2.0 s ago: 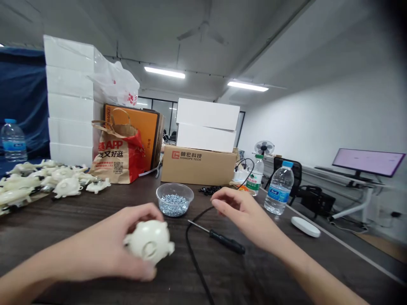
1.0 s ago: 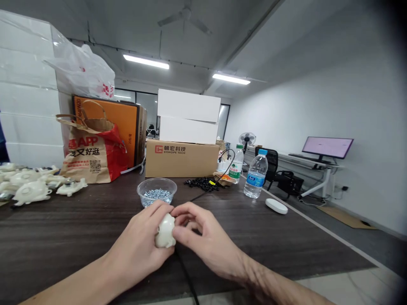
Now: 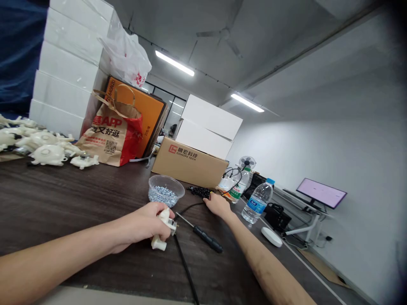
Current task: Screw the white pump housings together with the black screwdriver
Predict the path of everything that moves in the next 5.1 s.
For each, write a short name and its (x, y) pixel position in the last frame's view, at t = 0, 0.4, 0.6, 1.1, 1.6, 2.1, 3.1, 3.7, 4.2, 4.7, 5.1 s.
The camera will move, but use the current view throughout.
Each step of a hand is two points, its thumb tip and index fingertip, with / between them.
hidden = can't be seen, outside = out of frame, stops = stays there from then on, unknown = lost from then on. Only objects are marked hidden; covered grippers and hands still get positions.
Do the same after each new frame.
white pump housing: (163, 229) (167, 222) (167, 220) (162, 234) (165, 238) (167, 239) (166, 249) (170, 240) stops
small black plastic clip: hidden hidden hidden (201, 215) (197, 220) (193, 227) (185, 236) (183, 238) stops
left hand: (166, 236)/(174, 218) (179, 228)/(177, 214) (177, 225)/(176, 209) (178, 233)/(175, 219) (173, 254)/(176, 232) (169, 263)/(176, 236) (179, 243)/(175, 241) (174, 247)/(171, 239) stops
right hand: (206, 200)/(209, 197) (210, 200)/(212, 198) (210, 196)/(212, 196) (205, 220)/(202, 213) (196, 228)/(194, 220) (189, 234)/(192, 227) (180, 242)/(186, 234) (167, 193)/(164, 194) (156, 196)/(159, 195) (156, 191)/(158, 190) (162, 188)/(162, 187)

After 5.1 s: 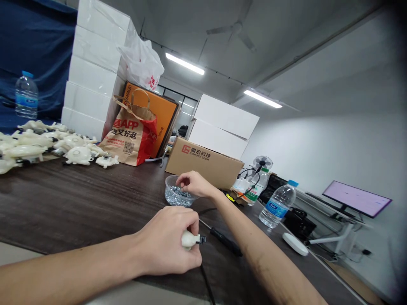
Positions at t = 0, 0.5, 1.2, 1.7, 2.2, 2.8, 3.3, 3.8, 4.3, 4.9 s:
white pump housing: (189, 240) (185, 239) (191, 245) (191, 243) (190, 244) (194, 252) (191, 261) (192, 265) (192, 265) (193, 251)
small black plastic clip: (202, 240) (199, 223) (204, 229) (204, 228) (206, 233) (208, 236) (206, 243) (209, 244) (206, 243) (204, 231)
small silver screw: hidden (205, 202) (208, 238) (207, 238) (206, 241) (208, 244) hidden hidden hidden (207, 235)
left hand: (192, 248)/(190, 239) (194, 233)/(190, 228) (201, 236)/(195, 232) (201, 235)/(195, 234) (198, 240)/(194, 236) (202, 237)/(198, 234) (210, 229)/(205, 251) (209, 242)/(207, 256) (209, 245)/(209, 253) (207, 232)/(206, 240)
right hand: (177, 188)/(177, 187) (204, 203)/(205, 203) (205, 242)/(215, 243) (205, 242)/(216, 239) (201, 245)/(201, 225) (204, 250)/(198, 238) (202, 256)/(194, 246) (202, 259)/(197, 245) (203, 260)/(197, 242) (215, 234)/(215, 221)

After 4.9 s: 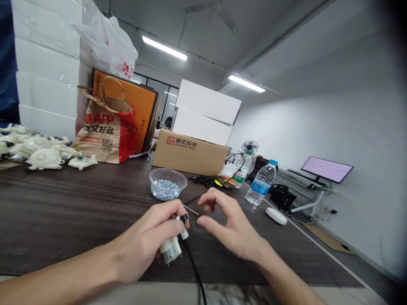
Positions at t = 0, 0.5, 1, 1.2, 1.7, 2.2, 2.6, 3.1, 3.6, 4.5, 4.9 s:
white pump housing: (172, 241) (158, 207) (157, 203) (157, 203) (156, 204) (153, 200) (153, 199) (154, 200) (153, 199) (151, 197) (151, 196)
black screwdriver: (204, 219) (208, 203) (225, 202) (210, 210) (208, 210) (205, 206) (202, 204) (204, 198) (203, 195) (199, 194) (199, 194)
small black plastic clip: (184, 219) (161, 182) (158, 178) (158, 178) (158, 179) (155, 178) (153, 180) hidden hidden hidden hidden
small silver screw: (186, 223) (173, 201) (161, 182) (161, 183) (160, 184) (157, 182) hidden hidden hidden hidden hidden
left hand: (186, 219)/(186, 228) (166, 183)/(171, 191) (163, 179)/(168, 186) (162, 180)/(166, 186) (164, 180)/(167, 186) (155, 168)/(171, 186) (154, 169)/(165, 187) (153, 171)/(164, 189) (153, 170)/(163, 188) (150, 168)/(161, 185) (148, 168)/(160, 185)
right hand: (196, 220)/(197, 207) (212, 206)/(212, 206) (231, 207)/(235, 203) (220, 215)/(221, 214) (218, 216)/(217, 216) (215, 213)/(216, 207) (211, 207)/(212, 203) (223, 198)/(214, 198) (228, 192)/(220, 200) (224, 196)/(218, 198) (222, 195)/(217, 201)

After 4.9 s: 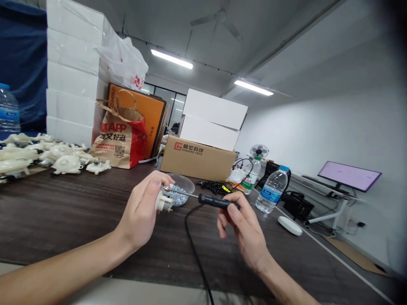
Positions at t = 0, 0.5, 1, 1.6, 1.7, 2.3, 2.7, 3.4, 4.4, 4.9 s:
black screwdriver: (207, 200) (209, 202) (208, 201) (207, 200) (207, 201) (206, 200) (205, 200) (206, 200) (203, 202) (205, 220)
left hand: (161, 175)/(171, 191) (160, 176)/(171, 192) (160, 176)/(171, 192) (160, 175)/(171, 192) (160, 175)/(171, 191) (160, 174)/(171, 191) (160, 175)/(170, 189) (161, 176)/(171, 191) (163, 174)/(171, 189) (179, 209)/(175, 199)
right hand: (230, 202)/(225, 208) (232, 200)/(227, 212) (230, 202)/(226, 208) (229, 201)/(225, 209) (228, 202)/(225, 210) (228, 200)/(222, 210) (227, 202)/(222, 207) (227, 199)/(222, 208) (216, 205)/(215, 215) (205, 227)/(202, 228)

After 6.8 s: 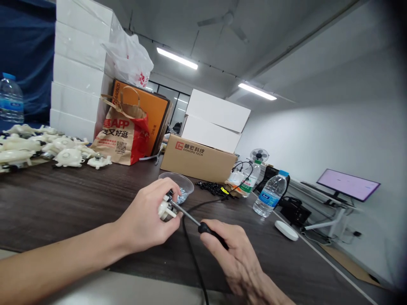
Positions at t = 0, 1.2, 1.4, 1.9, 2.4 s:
black screwdriver: (207, 230) (209, 226) (210, 233) (211, 220) (208, 223)
left hand: (175, 210)/(174, 205) (183, 211)/(178, 203) (179, 214)/(175, 209) (184, 209)/(177, 199) (182, 208)/(177, 199)
right hand: (203, 232)/(199, 235) (206, 231)/(201, 221) (207, 236)/(201, 233) (211, 227)/(208, 213) (206, 227)/(203, 221)

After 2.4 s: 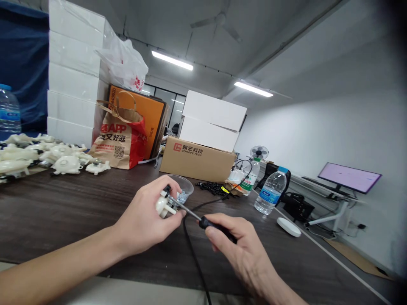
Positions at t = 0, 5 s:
white pump housing: (165, 205) (173, 253)
black screwdriver: (207, 224) (234, 232)
right hand: (206, 228)/(202, 222) (176, 291)/(177, 237)

